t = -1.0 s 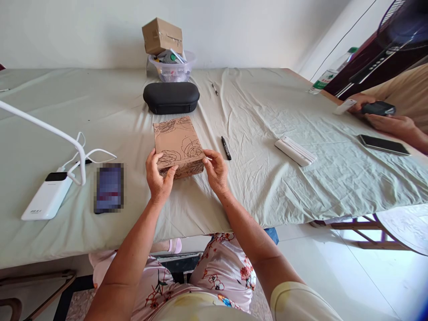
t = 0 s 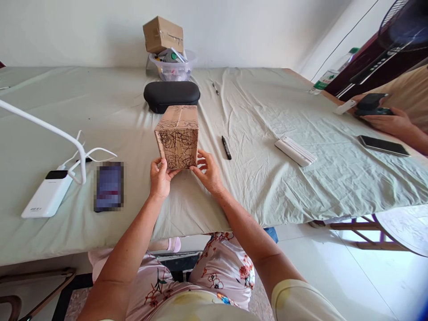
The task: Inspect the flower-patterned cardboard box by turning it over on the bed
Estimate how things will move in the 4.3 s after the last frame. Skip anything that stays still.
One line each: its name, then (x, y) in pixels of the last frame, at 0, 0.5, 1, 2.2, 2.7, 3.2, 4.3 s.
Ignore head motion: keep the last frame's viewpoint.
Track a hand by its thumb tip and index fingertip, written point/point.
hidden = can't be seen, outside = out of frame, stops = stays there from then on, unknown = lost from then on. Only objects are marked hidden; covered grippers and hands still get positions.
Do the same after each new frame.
flower-patterned cardboard box: (178, 137) (178, 136) (179, 137) (185, 143) (178, 148) (175, 148) (188, 143)
left hand: (164, 158)/(163, 160) (165, 159)/(163, 158) (188, 168)/(158, 149) (158, 157)/(161, 152) (142, 156)/(155, 164) unknown
right hand: (190, 166)/(195, 150) (191, 169)/(190, 160) (187, 171)/(181, 166) (215, 150)/(215, 147) (207, 154)/(208, 149) (206, 155)/(204, 147) (194, 161)/(220, 143)

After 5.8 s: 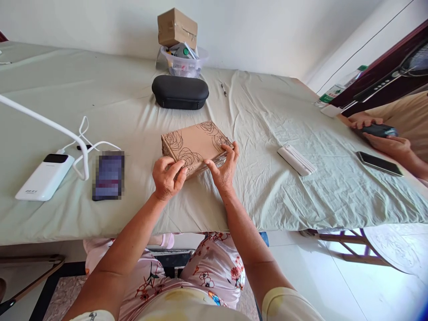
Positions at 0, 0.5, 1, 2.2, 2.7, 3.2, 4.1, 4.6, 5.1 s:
flower-patterned cardboard box: (195, 148) (186, 146) (191, 146) (187, 143) stops
left hand: (185, 168)/(182, 163) (180, 161)/(171, 156) (180, 167)/(183, 162) (170, 157)/(168, 150) (178, 159)/(171, 150) (179, 159)/(171, 150) (182, 160)/(170, 148) stops
right hand: (205, 159)/(221, 146) (215, 154)/(216, 149) (209, 154)/(227, 142) (206, 158)/(205, 145) (207, 159)/(205, 149) (208, 159)/(205, 148) (207, 160)/(205, 150) stops

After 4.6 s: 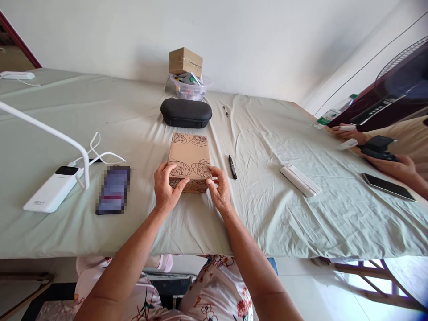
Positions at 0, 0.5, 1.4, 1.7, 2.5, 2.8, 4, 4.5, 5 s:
flower-patterned cardboard box: (189, 161) (189, 162) (189, 162) (190, 162) (191, 160) (191, 161) (186, 150) (196, 155) (200, 154)
left hand: (186, 177)/(175, 165) (187, 177)/(175, 165) (186, 176)/(174, 165) (185, 176)/(175, 164) (185, 176)/(173, 162) (185, 176)/(171, 161) (184, 174)/(175, 168) (184, 179)/(178, 166) (181, 184)/(181, 168)
right hand: (207, 179)/(208, 168) (207, 179)/(207, 168) (207, 179)/(207, 167) (208, 179)/(206, 166) (213, 176)/(208, 165) (215, 175)/(209, 164) (213, 171)/(208, 167) (211, 177)/(217, 159) (214, 176)/(217, 162)

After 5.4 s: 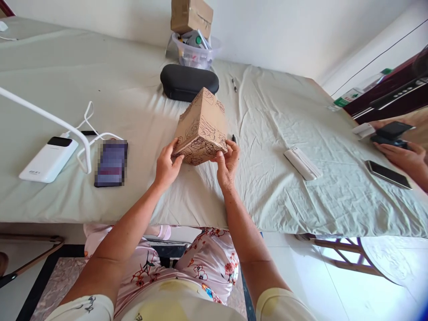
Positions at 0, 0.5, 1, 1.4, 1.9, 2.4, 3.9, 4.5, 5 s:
flower-patterned cardboard box: (201, 128) (189, 128) (199, 136) (197, 137) (192, 135) (188, 132) (197, 136) (194, 130) (202, 126)
left hand: (181, 155)/(177, 138) (176, 147)/(171, 137) (186, 154)/(185, 144) (190, 155)/(184, 148) (180, 151)/(175, 140) (186, 153)/(173, 136) (173, 153)/(175, 142) (177, 153)/(167, 139) (176, 146)/(167, 135)
right hand: (219, 152)/(224, 141) (209, 152)/(210, 150) (206, 156)/(221, 139) (205, 157)/(212, 147) (212, 155)/(208, 148) (201, 159)/(200, 150) (226, 142)/(225, 141) (214, 153)/(216, 151) (227, 144)/(227, 141)

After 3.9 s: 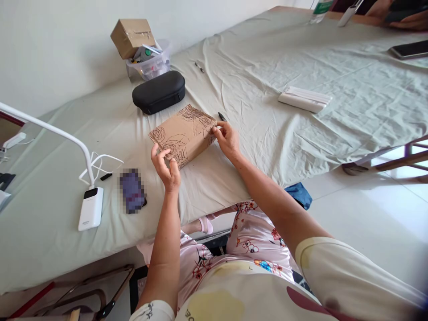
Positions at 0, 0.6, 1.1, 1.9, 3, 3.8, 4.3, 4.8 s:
flower-patterned cardboard box: (184, 136) (182, 132) (182, 127) (188, 134) (186, 132) (181, 131) stops
left hand: (172, 160)/(168, 151) (178, 159)/(164, 152) (170, 154)/(160, 149) (173, 153)/(152, 147) (181, 154)/(175, 143) (178, 155)/(171, 141) (170, 155)/(148, 144) (175, 162)/(163, 155)
right hand: (211, 127)/(212, 126) (209, 142)/(210, 138) (211, 128)/(212, 125) (212, 129)/(216, 116) (212, 132)/(206, 118) (209, 136)/(210, 113) (209, 140)/(209, 115) (209, 142)/(208, 115)

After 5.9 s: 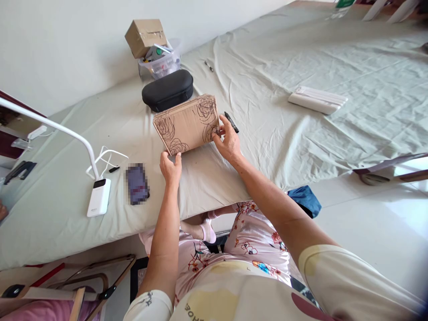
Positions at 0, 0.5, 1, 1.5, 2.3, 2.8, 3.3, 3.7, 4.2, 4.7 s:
flower-patterned cardboard box: (187, 125) (188, 126) (185, 134) (183, 131) (185, 132) (187, 133) (186, 131) (189, 131) (186, 132) (185, 130)
left hand: (176, 154)/(171, 153) (169, 151)/(166, 153) (173, 150)/(158, 142) (195, 155)/(183, 143) (169, 152)/(168, 144) (189, 153)/(180, 142) (193, 155)/(186, 145) (192, 156)/(188, 149) (170, 155)/(175, 151) (171, 155)/(164, 149)
right hand: (213, 134)/(216, 116) (215, 130)/(216, 117) (210, 137)/(204, 135) (199, 149)/(193, 141) (203, 145)/(200, 142) (197, 151)/(194, 148) (198, 149)/(194, 147) (198, 147)/(194, 143) (212, 132)/(208, 127) (214, 136)/(213, 131)

